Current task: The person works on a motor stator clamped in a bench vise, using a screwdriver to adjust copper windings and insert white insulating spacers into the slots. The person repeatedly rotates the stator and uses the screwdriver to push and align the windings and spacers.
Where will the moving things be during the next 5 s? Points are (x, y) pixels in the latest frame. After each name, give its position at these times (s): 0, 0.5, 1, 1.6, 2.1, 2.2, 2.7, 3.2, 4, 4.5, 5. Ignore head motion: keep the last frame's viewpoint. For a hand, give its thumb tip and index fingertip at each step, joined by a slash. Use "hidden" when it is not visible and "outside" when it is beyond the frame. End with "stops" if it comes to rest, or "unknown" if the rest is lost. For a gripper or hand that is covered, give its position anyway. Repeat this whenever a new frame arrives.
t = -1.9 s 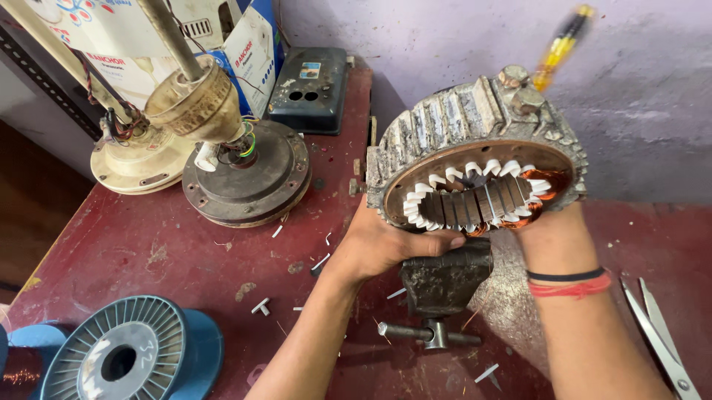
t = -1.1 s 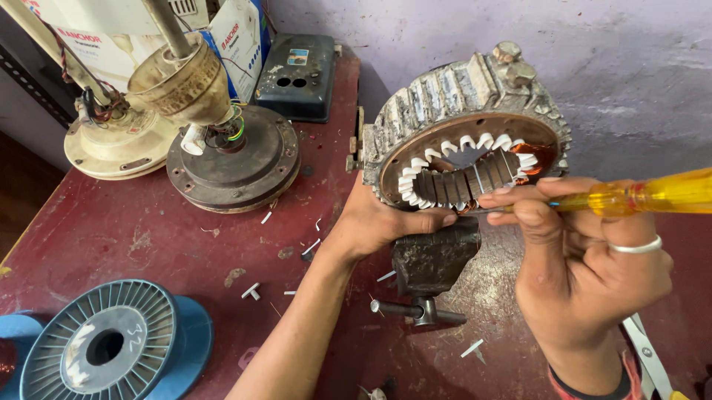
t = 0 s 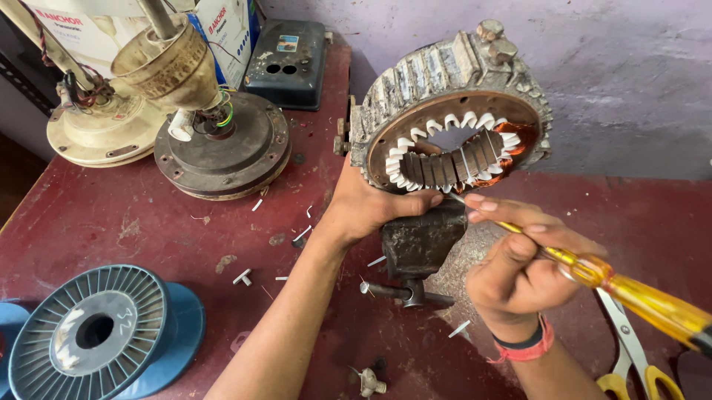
yellow-handled screwdriver: (601, 278) (596, 283) (613, 277) (577, 305) (529, 308) (515, 299) (504, 281) (491, 267) (485, 99) (481, 18) (425, 29)
left hand: (437, 204)/(430, 155) (440, 206)/(430, 157) (443, 206)/(433, 158) (448, 201)/(438, 160) (443, 202)/(432, 154) (441, 201)/(432, 153) (443, 205)/(432, 132) (442, 203)/(435, 153) (440, 202)/(434, 142) (445, 202)/(430, 125) (445, 199)/(433, 135)
right hand: (524, 235)/(549, 226) (524, 236)/(553, 228) (534, 227)/(567, 221) (515, 244)/(539, 237) (480, 233)/(502, 230) (470, 227)/(484, 225) (467, 207)/(477, 208) (455, 199)/(466, 195) (496, 103)/(515, 100) (456, 107)/(467, 104) (452, 110)/(462, 108)

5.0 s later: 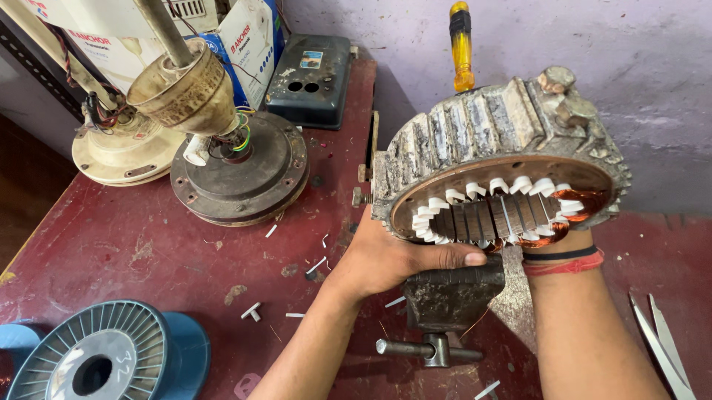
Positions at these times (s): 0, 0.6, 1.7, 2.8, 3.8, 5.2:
yellow-handled screwdriver: (462, 58) (405, 67) (442, 60) outside outside (514, 395)
left hand: (478, 263)/(467, 184) (478, 261)/(468, 182) (477, 266)/(459, 164) (469, 261)/(463, 195) (458, 261)/(457, 202) (456, 262)/(457, 200)
right hand: (488, 148)/(500, 146) (493, 143)/(503, 141) (502, 131)/(506, 131) outside (467, 292)/(478, 293) (468, 287)/(486, 283)

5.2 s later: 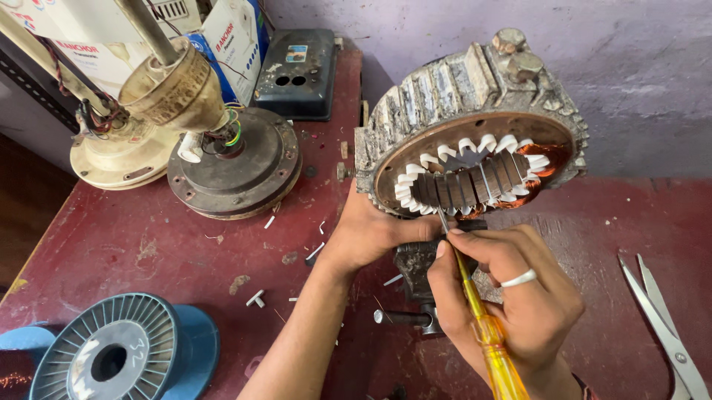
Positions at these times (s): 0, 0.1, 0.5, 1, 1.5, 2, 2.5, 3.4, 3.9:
yellow-handled screwdriver: (487, 331) (477, 325) (474, 313) (493, 344) (621, 325) (643, 303) (526, 346) (600, 321) (601, 324)
right hand: (444, 242)/(457, 235) (441, 239)/(451, 235) (442, 230)/(451, 234) (460, 256)/(470, 262) (520, 282)/(522, 257) (539, 267)/(548, 265) (472, 261)/(487, 274) (507, 290)/(512, 272) (499, 266)/(522, 267)

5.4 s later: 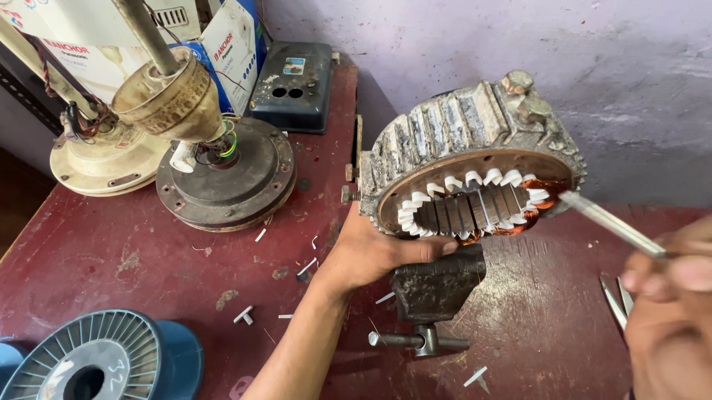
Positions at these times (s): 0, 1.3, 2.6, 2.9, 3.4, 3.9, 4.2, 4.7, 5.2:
yellow-handled screwdriver: (645, 244) (567, 252) (565, 338) (575, 325) outside outside outside stops
motor stator with copper windings: (472, 169) (463, 140) (625, 238) (625, 281) (616, 202) stops
left hand: (448, 253)/(444, 196) (445, 258)/(443, 203) (445, 292)/(453, 219) (452, 293)/(445, 216) outside/(379, 321) outside/(427, 391) outside/(420, 389) (474, 340)/(492, 310) (472, 303)/(498, 279)
right hand: (611, 253)/(624, 248) (491, 250)/(492, 201) (473, 283)/(511, 217) (496, 308)/(527, 231) outside outside (498, 347)/(496, 338) (458, 320)/(459, 330) (461, 342)/(462, 342)

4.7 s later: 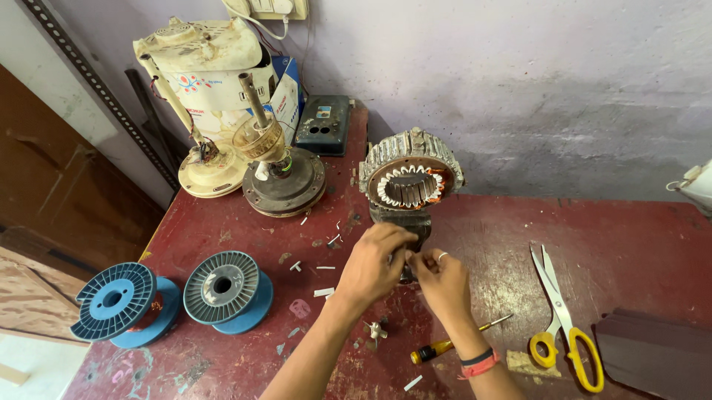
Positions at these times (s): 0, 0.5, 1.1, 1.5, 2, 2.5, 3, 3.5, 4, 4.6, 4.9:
left hand: (403, 251)/(412, 236) (409, 239)/(423, 227) (415, 228)/(414, 217) (410, 217)/(406, 214) (412, 221)/(405, 210) (336, 166)/(360, 171) (370, 144)/(394, 160) stops
right hand: (410, 255)/(414, 265) (412, 268)/(414, 270) (431, 204)/(433, 197) (442, 220)/(444, 211) (432, 219)/(417, 197) (424, 208)/(408, 188) (420, 207)/(405, 184) (412, 200)/(411, 186) (403, 214)/(409, 190) (405, 214)/(411, 202) (407, 213)/(410, 201)

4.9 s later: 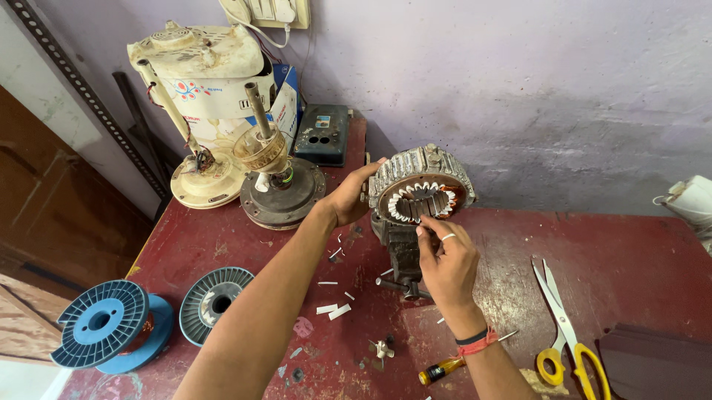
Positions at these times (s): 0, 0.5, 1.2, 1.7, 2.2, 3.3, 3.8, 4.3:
left hand: (382, 159)/(403, 173) (390, 155)/(414, 171) (390, 167)/(409, 175) (416, 221)/(394, 195) (420, 232)/(396, 194) (408, 245)/(372, 221) (435, 279)/(435, 279) (452, 349)/(456, 344)
right hand: (421, 230)/(423, 217) (425, 231)/(428, 221) (428, 234)/(432, 224) (427, 236)/(434, 226) (421, 219)/(469, 194) (458, 266)/(469, 248) (462, 242)/(445, 244) (441, 236)/(437, 244)

